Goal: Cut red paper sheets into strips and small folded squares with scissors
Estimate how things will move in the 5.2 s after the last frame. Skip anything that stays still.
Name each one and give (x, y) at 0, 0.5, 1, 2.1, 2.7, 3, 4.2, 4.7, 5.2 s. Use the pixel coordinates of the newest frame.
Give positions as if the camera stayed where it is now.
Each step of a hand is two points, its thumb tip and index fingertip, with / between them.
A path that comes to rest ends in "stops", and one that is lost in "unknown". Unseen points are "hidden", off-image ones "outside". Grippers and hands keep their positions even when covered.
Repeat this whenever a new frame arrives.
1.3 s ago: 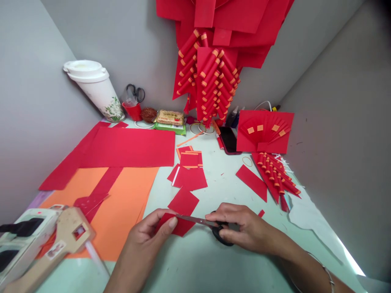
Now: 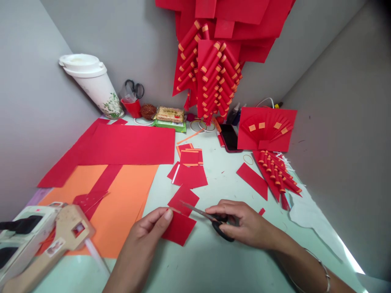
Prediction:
black-handled scissors: (211, 218) (215, 204) (202, 199) (202, 205) (214, 209) (220, 215) (213, 205) (215, 215) (214, 216)
small red paper square: (178, 227) (172, 226) (186, 215) (190, 231) (169, 214) stops
left hand: (173, 211)/(181, 214) (167, 204)/(168, 204) (178, 210)/(166, 205) (194, 217)/(198, 212) (174, 199)/(176, 194) (174, 199)/(174, 192) (170, 199)/(173, 199) (172, 197)/(174, 193) (174, 200)/(172, 195)
right hand: (220, 229)/(203, 215) (216, 213)/(207, 197) (205, 234)/(201, 192) (200, 223)/(196, 204) (221, 219)/(207, 205) (229, 229)/(213, 211) (222, 218)/(211, 200) (227, 229)/(209, 212) (224, 228)/(207, 212)

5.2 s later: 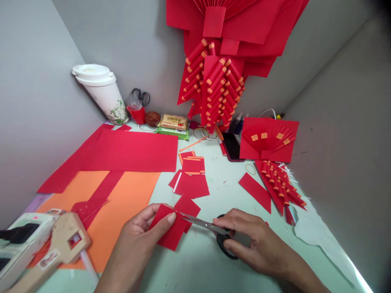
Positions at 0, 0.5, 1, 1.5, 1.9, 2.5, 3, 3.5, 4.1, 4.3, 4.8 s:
small red paper square: (169, 227) (168, 228) (171, 228) (171, 228) (171, 229) (171, 229) (173, 229) (173, 231) stops
left hand: (176, 210)/(175, 205) (179, 216)/(176, 210) (179, 217)/(176, 214) (179, 217)/(176, 212) (180, 217)/(175, 214) (179, 218)/(176, 215) (180, 217)/(176, 214) (182, 217)/(180, 212) (182, 217)/(179, 208) (184, 217)/(180, 211) (185, 218)/(180, 216)
right hand: (228, 243)/(210, 225) (232, 249)/(214, 229) (232, 249)/(215, 230) (232, 250)/(214, 231) (232, 250)/(214, 231) (232, 247)/(214, 229) (232, 247)/(213, 231) (229, 248)/(212, 230) stops

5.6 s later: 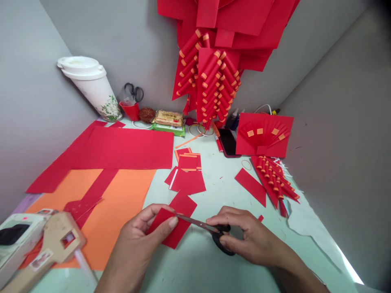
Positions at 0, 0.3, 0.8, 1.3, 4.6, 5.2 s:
black-handled scissors: (208, 227) (209, 227) (208, 227) (208, 227) (208, 213) (205, 211)
small red paper square: (170, 228) (170, 228) (170, 229) (170, 228) (195, 245) (188, 243)
left hand: (178, 214)/(174, 211) (178, 215)/(174, 211) (177, 214)/(174, 208) (179, 212)/(175, 211) (198, 235)/(197, 234) (199, 233)/(198, 224)
right hand: (221, 241)/(205, 227) (223, 241)/(205, 226) (221, 239)/(204, 225) (222, 240)/(205, 226) (203, 228)/(199, 203) (201, 231)/(198, 204)

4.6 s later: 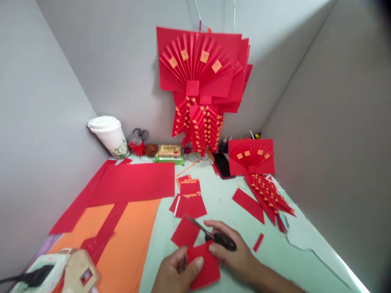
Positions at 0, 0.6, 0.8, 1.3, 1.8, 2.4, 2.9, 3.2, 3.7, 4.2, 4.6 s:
black-handled scissors: (212, 235) (209, 233) (211, 227) (211, 228) (211, 232) (224, 208) (220, 212) (218, 222) (216, 227) (215, 226) (207, 234)
small red paper square: (203, 265) (195, 263) (187, 252) (196, 254) (196, 250) (204, 281) stops
small red paper square: (185, 234) (185, 234) (185, 234) (185, 234) (185, 234) (185, 234) (192, 235) (201, 241) (207, 246) (206, 255) (174, 229)
left hand: (205, 255)/(204, 257) (205, 254)/(205, 248) (195, 240)/(196, 233) (200, 243)/(196, 238) (200, 243)/(192, 241) (199, 250)/(192, 242) (189, 234)/(181, 240) (190, 251)/(196, 255) (206, 255)/(200, 234) (207, 249)/(209, 244) (175, 226)/(175, 218)
right hand: (209, 249)/(204, 226) (208, 253)/(202, 227) (209, 247)/(205, 224) (209, 246)/(206, 220) (210, 248)/(207, 221) (224, 224)/(222, 206) (220, 229)/(217, 211) (223, 246)/(215, 219) (218, 249)/(211, 222) (214, 250)/(210, 224) (217, 246)/(203, 229)

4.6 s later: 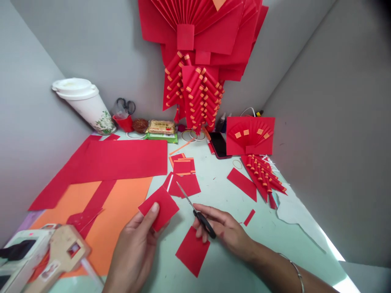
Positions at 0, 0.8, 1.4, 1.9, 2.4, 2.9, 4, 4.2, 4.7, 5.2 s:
black-handled scissors: (197, 212) (195, 228) stops
small red paper square: (159, 208) (152, 211) (154, 212) (153, 213) (153, 212) (152, 213) (156, 213) stops
left hand: (163, 204)/(163, 197) (157, 204)/(158, 197) (157, 203)/(160, 194) (172, 210)/(165, 197) (170, 209)/(164, 200) (171, 211)/(165, 199) (174, 212)/(167, 200) stops
right hand: (207, 223)/(193, 207) (203, 244)/(187, 222) (201, 241)/(188, 222) (201, 246)/(187, 224) stops

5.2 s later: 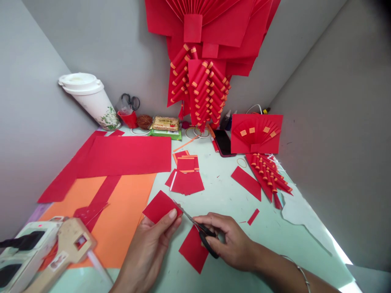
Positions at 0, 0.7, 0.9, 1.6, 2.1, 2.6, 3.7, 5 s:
black-handled scissors: (199, 226) (198, 226) (198, 225) (198, 225) (198, 225) (199, 224) (198, 225) (201, 216)
small red paper square: (161, 210) (164, 210) (164, 211) (166, 212) (168, 213) (170, 213) (170, 213) (177, 220)
left hand: (178, 211)/(171, 198) (180, 211)/(173, 199) (180, 211)/(173, 199) (182, 212)/(175, 202) (184, 214)/(178, 210) (185, 214)/(180, 212) (186, 215)/(179, 214) (194, 220)/(192, 220)
right hand: (206, 241)/(192, 222) (205, 243)/(192, 223) (206, 242)/(192, 223) (206, 242)/(191, 222) (206, 240)/(191, 222) (205, 241)/(191, 223) (205, 240)/(191, 223) (205, 227)/(196, 212)

